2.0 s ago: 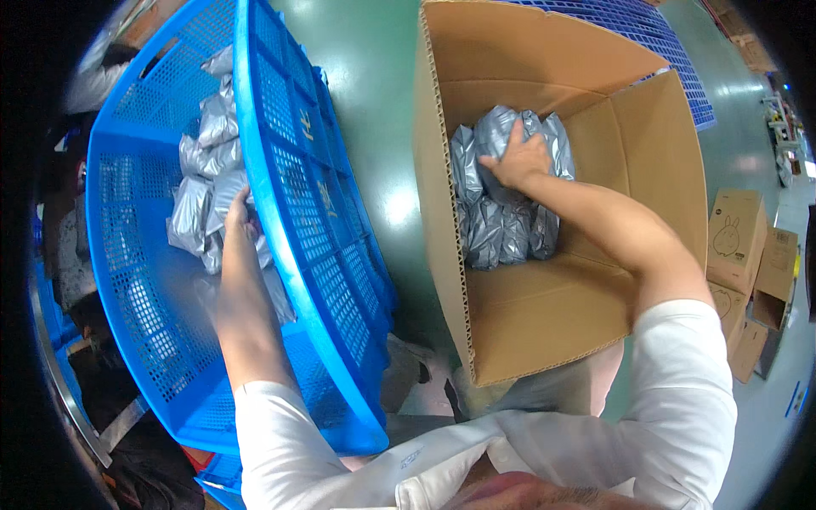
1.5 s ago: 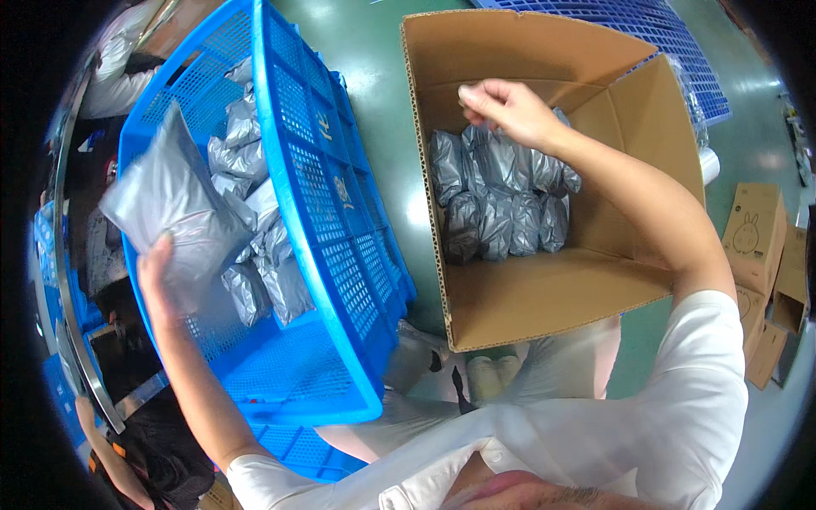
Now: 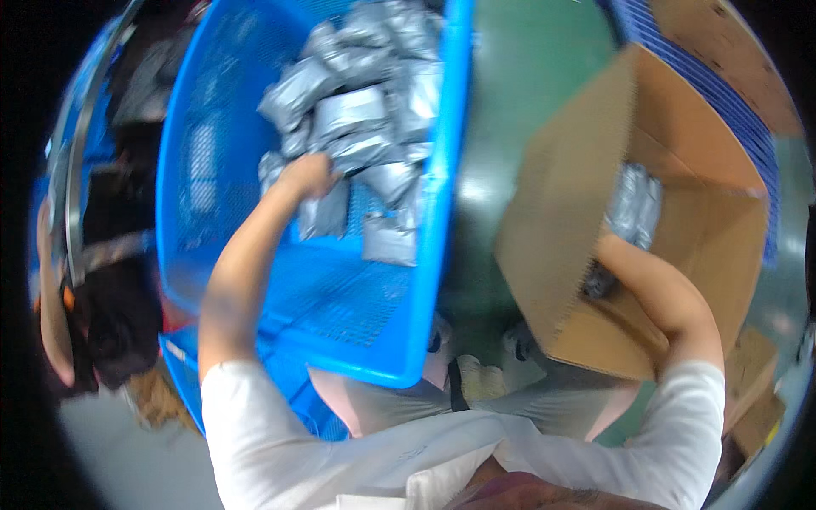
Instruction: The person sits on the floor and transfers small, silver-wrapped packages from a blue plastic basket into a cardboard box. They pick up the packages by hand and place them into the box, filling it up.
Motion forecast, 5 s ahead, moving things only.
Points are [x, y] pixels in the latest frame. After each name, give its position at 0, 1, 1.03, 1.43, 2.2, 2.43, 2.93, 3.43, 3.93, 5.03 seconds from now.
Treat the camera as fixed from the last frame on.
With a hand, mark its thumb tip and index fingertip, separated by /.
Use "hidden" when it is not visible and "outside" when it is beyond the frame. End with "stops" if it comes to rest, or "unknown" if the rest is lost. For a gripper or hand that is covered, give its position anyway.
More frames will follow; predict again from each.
silver-wrapped package: [351, 115] [335, 118] [323, 111] [684, 195] [627, 279] [616, 277] [627, 270] [643, 258] stops
silver-wrapped package: [416, 99] [416, 99] [416, 99] [381, 105] [340, 115] [376, 95] [670, 231] [613, 269] [618, 289] hidden
silver-wrapped package: hidden hidden hidden hidden hidden hidden hidden [370, 83] [370, 83] [469, 100]
left hand: [339, 174]/[324, 171] [320, 124]/[309, 107] [304, 116]/[300, 96] [355, 38]/[343, 32] [391, 109]/[379, 114] [385, 90]/[387, 98] [574, 80]/[561, 60] [361, 89]/[369, 92] [355, 112]/[356, 114] [205, 30]/[370, 23]
right hand: [570, 238]/[559, 219] [681, 176]/[673, 133] [682, 176]/[669, 118] [730, 228]/[717, 165] [622, 264]/[640, 280] [611, 267]/[626, 275] [740, 272]/[697, 150] [607, 269]/[632, 263] [576, 252]/[594, 276] [754, 255]/[673, 81]

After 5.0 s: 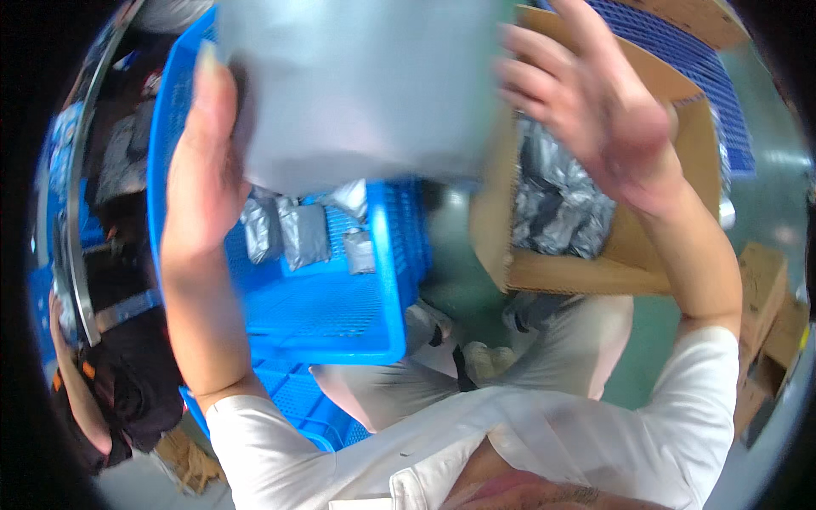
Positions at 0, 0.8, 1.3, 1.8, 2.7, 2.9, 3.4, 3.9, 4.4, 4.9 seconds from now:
silver-wrapped package: [363, 89] [539, 212] hidden hidden hidden hidden hidden hidden hidden hidden
silver-wrapped package: hidden hidden [321, 128] [232, 69] [528, 214] [528, 211] [527, 216] hidden hidden hidden
left hand: [182, 86]/[289, 58] [328, 135]/[318, 108] [348, 151]/[342, 115] [247, 111]/[235, 81] [349, 229]/[339, 204] [352, 232]/[340, 205] [352, 230]/[342, 206] [355, 228]/[342, 209] [351, 235]/[338, 214] [355, 237]/[343, 217]
right hand: [621, 95]/[523, 14] [508, 220]/[534, 223] [546, 212]/[559, 221] [551, 183]/[526, 43] [490, 201]/[527, 187] [482, 209]/[516, 187] [502, 233]/[504, 211] [482, 159]/[502, 157] [486, 160]/[512, 154] [474, 237]/[488, 238]

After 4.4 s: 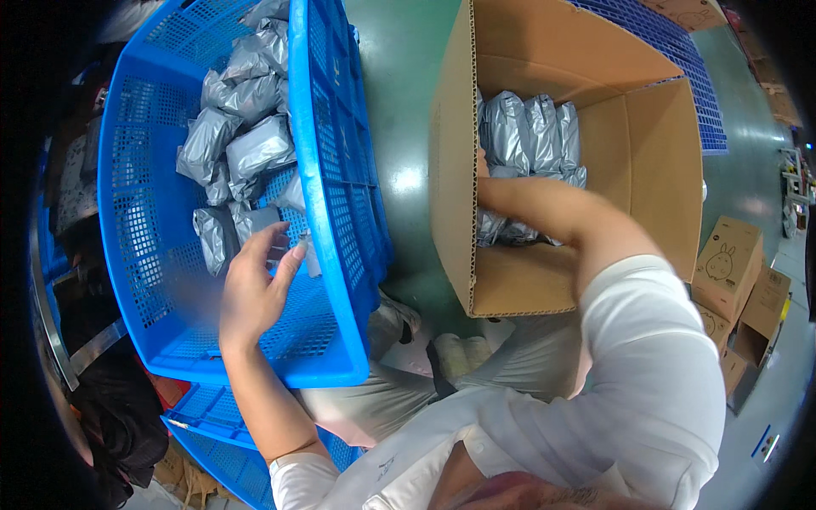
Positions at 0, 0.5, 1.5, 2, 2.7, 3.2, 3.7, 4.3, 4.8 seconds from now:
silver-wrapped package: hidden hidden [329, 155] [225, 155] [602, 120] [584, 131] [580, 117] stops
silver-wrapped package: hidden hidden [253, 121] [253, 121] [253, 121] [253, 121] [255, 115] [509, 32] [548, 126]
left hand: [298, 248]/[284, 226] [304, 249]/[291, 227] [358, 144]/[327, 124] [203, 185]/[173, 142] [262, 197]/[249, 140] [268, 178]/[258, 174] [281, 103]/[248, 149] [472, 211]/outside [278, 153]/[286, 128]
right hand: [443, 148]/[471, 139] [436, 228]/[450, 228] [561, 227]/[563, 221] [525, 179]/[523, 108] [598, 118]/[630, 87] [577, 136]/[600, 114] [592, 146]/[597, 131] [639, 39]/[616, 12] [556, 134]/[580, 99]

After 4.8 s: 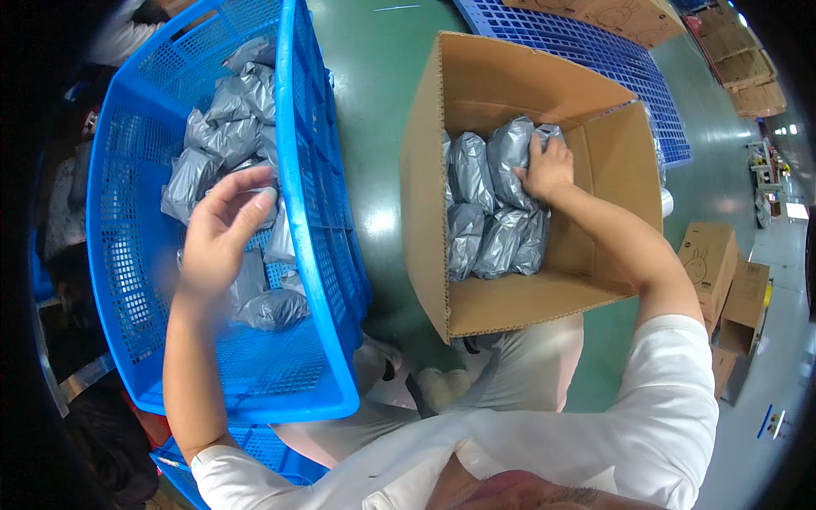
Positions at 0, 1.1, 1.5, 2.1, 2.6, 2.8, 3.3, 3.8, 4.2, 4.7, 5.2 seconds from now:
silver-wrapped package: hidden [252, 188] [140, 176] [535, 168] [478, 148] [475, 146] [482, 158] stops
silver-wrapped package: [273, 310] [273, 310] [273, 310] [273, 310] [271, 311] [272, 318] [271, 310] [170, 261] [554, 173] [452, 163] [452, 165]
left hand: [266, 199]/[272, 175] [258, 225]/[250, 216] [93, 222]/[103, 199] [217, 221]/[220, 227] [284, 303]/[272, 270] [291, 317]/[279, 289] [272, 318]/[266, 295] [98, 331]/[102, 258] [190, 179]/[211, 125] [262, 235]/[250, 209] [269, 236]/[260, 228]
right hand: [520, 168]/[542, 133] [559, 185]/[563, 174] [541, 182]/[532, 107] [528, 148]/[543, 125] [466, 188]/[459, 149] [452, 195]/[445, 175] [457, 212]/[451, 205] [481, 247]/[451, 78] [582, 216]/[584, 113] [451, 226]/[456, 193] [475, 214]/[475, 189]

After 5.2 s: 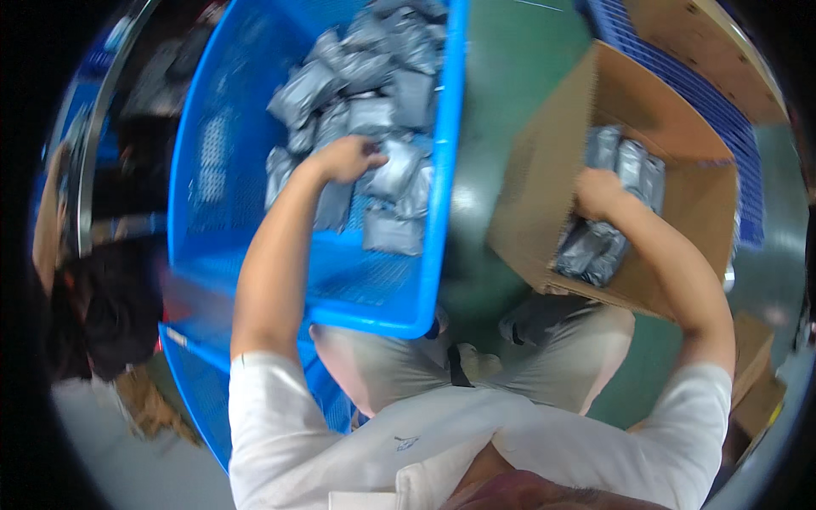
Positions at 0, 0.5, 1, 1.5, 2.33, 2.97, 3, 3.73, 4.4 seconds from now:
silver-wrapped package: hidden [355, 160] [343, 122] [647, 164] [640, 270] [625, 261] [628, 261] [634, 264] [634, 264]
silver-wrapped package: hidden hidden hidden hidden hidden hidden hidden [341, 178] [325, 51]
left hand: [385, 160]/[375, 152] [350, 141]/[311, 146] [344, 119]/[313, 118] [607, 226]/[605, 63] [431, 186]/[437, 152] [413, 159]/[412, 142] [410, 155]/[409, 139] [352, 176]/[323, 168] [302, 98]/[284, 32]
right hand: [575, 210]/[580, 189] [638, 232]/[645, 209] [656, 214]/[661, 191] [643, 239]/[688, 117] [638, 249]/[658, 273] [612, 291]/[624, 293] [612, 294]/[621, 294] [648, 250]/[660, 258] [686, 261]/[723, 206]

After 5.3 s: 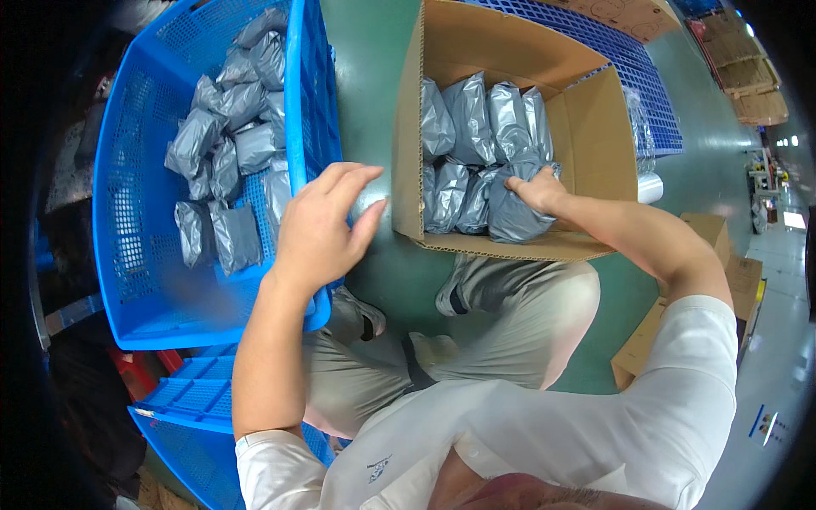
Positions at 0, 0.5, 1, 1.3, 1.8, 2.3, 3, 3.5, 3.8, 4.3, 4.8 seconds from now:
silver-wrapped package: [519, 201] [496, 202] [499, 198] stops
silver-wrapped package: [278, 198] [278, 198] [278, 198] [278, 198] [284, 156] outside [440, 195] [424, 195] [445, 198] [465, 198] [465, 198]
left hand: [374, 204]/[375, 172] [394, 222]/[392, 193] [278, 147]/[276, 137] [254, 185]/[237, 187] [279, 187]/[255, 186] [230, 45]/[258, 16] [441, 177]/[413, 161] [431, 166]/[403, 160] [449, 170]/[428, 144] [474, 187]/[455, 156] [188, 95]/[197, 108]
right hand: [508, 181]/[551, 171] [491, 225]/[506, 217] [446, 240]/[470, 237] [429, 348]/[434, 328] [423, 337]/[425, 311] [425, 353]/[414, 341] [420, 361]/[406, 350] [399, 357]/[384, 346] [418, 360]/[399, 349] [420, 354]/[408, 343] [443, 349]/[429, 337]

